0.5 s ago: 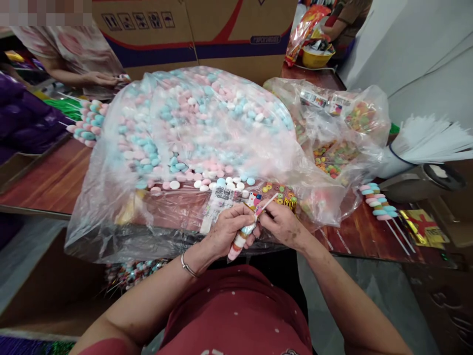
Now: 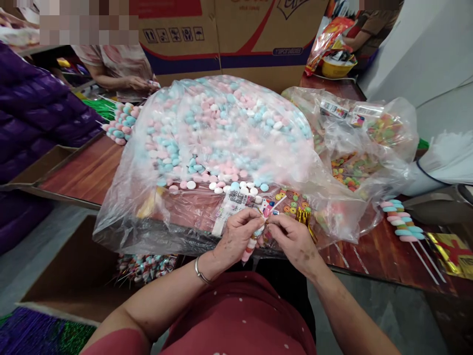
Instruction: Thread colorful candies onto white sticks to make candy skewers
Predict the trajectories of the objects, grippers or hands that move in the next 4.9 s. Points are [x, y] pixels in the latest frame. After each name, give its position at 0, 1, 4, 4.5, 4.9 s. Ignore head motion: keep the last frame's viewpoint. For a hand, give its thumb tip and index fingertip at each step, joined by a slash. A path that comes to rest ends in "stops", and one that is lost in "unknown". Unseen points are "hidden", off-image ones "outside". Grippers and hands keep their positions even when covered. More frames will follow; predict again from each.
clear printed candy wrapper: [235, 205] [235, 205] [246, 220] [254, 228] [255, 234]
left hand: [264, 219]/[261, 225] [275, 222]/[270, 219] unknown
right hand: [270, 224]/[266, 231] [280, 222]/[274, 228] [269, 201]/[265, 201] [272, 220]/[267, 225] [277, 232]/[272, 237]

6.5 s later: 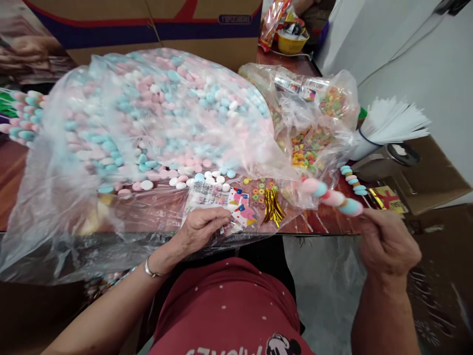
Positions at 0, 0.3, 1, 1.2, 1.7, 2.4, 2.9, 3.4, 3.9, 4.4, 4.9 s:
pastel candy skewer with pink ends: [333, 198] [280, 214] [274, 217] [271, 217] [264, 221] [258, 221] [251, 224] [241, 220] [228, 220] [227, 212] [223, 212]
clear printed candy wrapper: [225, 217] [223, 220] [221, 220] [222, 222] [220, 222] [221, 221] [228, 225] [218, 216] [204, 205] [219, 193] [211, 201]
left hand: [228, 219]/[231, 223] [228, 220]/[229, 227] [223, 218]/[226, 223] [222, 220]/[228, 223] [224, 220]/[225, 227] [224, 216]/[224, 223] [232, 234]/[239, 226] [243, 239]/[254, 225] [193, 186]/[202, 181] [234, 188]/[232, 192] [198, 178]/[213, 175]
right hand: [359, 215]/[358, 207] [318, 224]/[309, 216] [313, 221]/[304, 218] [312, 223]/[304, 220] [304, 223]/[296, 224] [294, 221]/[289, 226] [288, 222]/[282, 227] [269, 231]/[263, 238] [258, 237]/[253, 243] [239, 237]/[238, 249] [247, 238]/[244, 250]

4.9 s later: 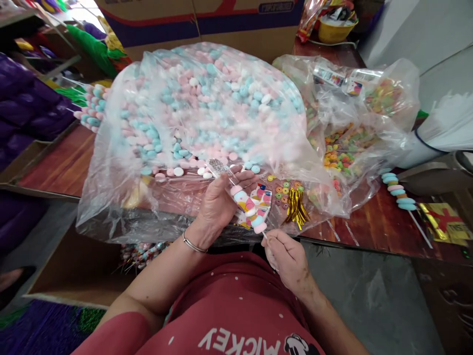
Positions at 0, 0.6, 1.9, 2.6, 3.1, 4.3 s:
pastel candy skewer with pink ends: [249, 207] [251, 202] [245, 201] [247, 191] [265, 193] hidden
clear printed candy wrapper: [237, 194] [245, 195] [240, 192] [244, 181] [265, 188] hidden
left hand: [231, 170]/[242, 169] [266, 201]/[263, 197] [258, 192]/[251, 191] [269, 202]/[265, 218] [273, 224]/[273, 237] [268, 279]/[268, 279]
right hand: [269, 236]/[264, 248] [264, 229]/[260, 234] [255, 225]/[252, 232] [260, 228]/[257, 238] [275, 230]/[272, 223] [266, 270]/[264, 277]

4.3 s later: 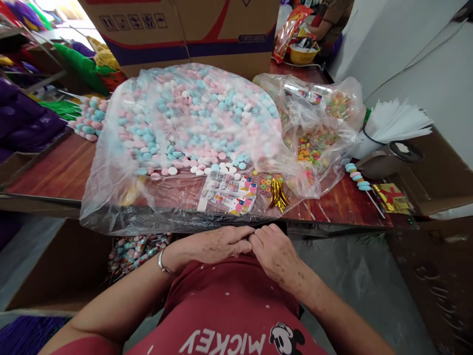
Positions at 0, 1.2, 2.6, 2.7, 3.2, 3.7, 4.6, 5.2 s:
pastel candy skewer with pink ends: hidden [221, 222] [248, 221] [251, 222] [246, 212] [233, 225] [258, 189] [228, 199]
clear printed candy wrapper: hidden [218, 226] [245, 224] [248, 226] [243, 217] [230, 225] [258, 186] [228, 197]
gold twist tie: hidden hidden [260, 212] [262, 208] [252, 201] [254, 201] [259, 203] [225, 205]
left hand: [255, 244]/[256, 248] [232, 203]/[227, 210] [259, 207]/[254, 214] [262, 207]/[258, 214] [254, 200]/[252, 203] [250, 228]/[255, 227] [256, 202]/[269, 215] [214, 198]/[227, 221]
right hand: [254, 242]/[253, 250] [267, 209]/[267, 214] [272, 195]/[270, 199] [264, 201]/[262, 205] [258, 204]/[253, 208] [260, 222]/[258, 226] [269, 195]/[264, 199] [236, 205]/[230, 207]

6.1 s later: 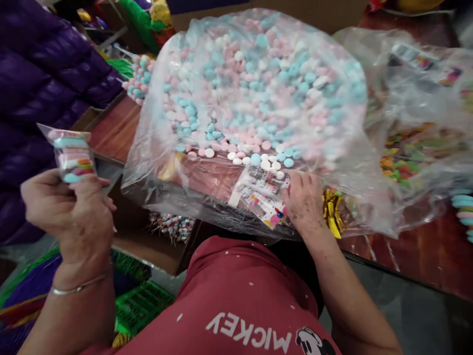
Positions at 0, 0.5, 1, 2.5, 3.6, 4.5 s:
pastel candy skewer with blue ends: [466, 217] [466, 217] [466, 217] [466, 217] outside [329, 226]
clear printed candy wrapper: [260, 200] [259, 197] [259, 194] [295, 216] [286, 210] [275, 210]
left hand: [111, 177]/[91, 179] [97, 177]/[73, 172] [289, 210]/[297, 193] [295, 219]/[292, 225] [292, 209]/[293, 213] [279, 207]/[272, 215]
right hand: [286, 185]/[285, 174] [288, 182]/[281, 180] [299, 196]/[293, 204] [323, 222]/[322, 238] outside [401, 261]/[390, 252]

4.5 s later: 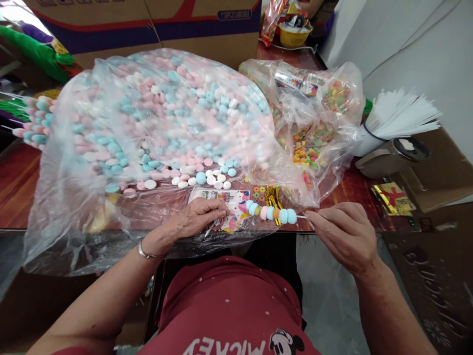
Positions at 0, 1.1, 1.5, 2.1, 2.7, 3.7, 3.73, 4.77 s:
pastel candy skewer with blue ends: [271, 213] [264, 215] [266, 221] [260, 215] [257, 227] [259, 222] [259, 223] hidden
clear printed candy wrapper: [225, 216] [225, 217] [226, 220] [224, 218] [226, 229] [231, 220] [231, 220] hidden
left hand: [226, 212]/[224, 222] [227, 217]/[225, 224] [224, 216]/[221, 222] [225, 216]/[222, 222] [235, 227]/[242, 220] [245, 224]/[247, 214] [245, 224]/[248, 215] unknown
right hand: [314, 221]/[304, 218] [300, 219]/[295, 222] [301, 222]/[293, 223] [295, 220]/[291, 226] [291, 225]/[287, 232] [294, 230]/[292, 242] [294, 230]/[292, 242] [270, 247]/[263, 254]

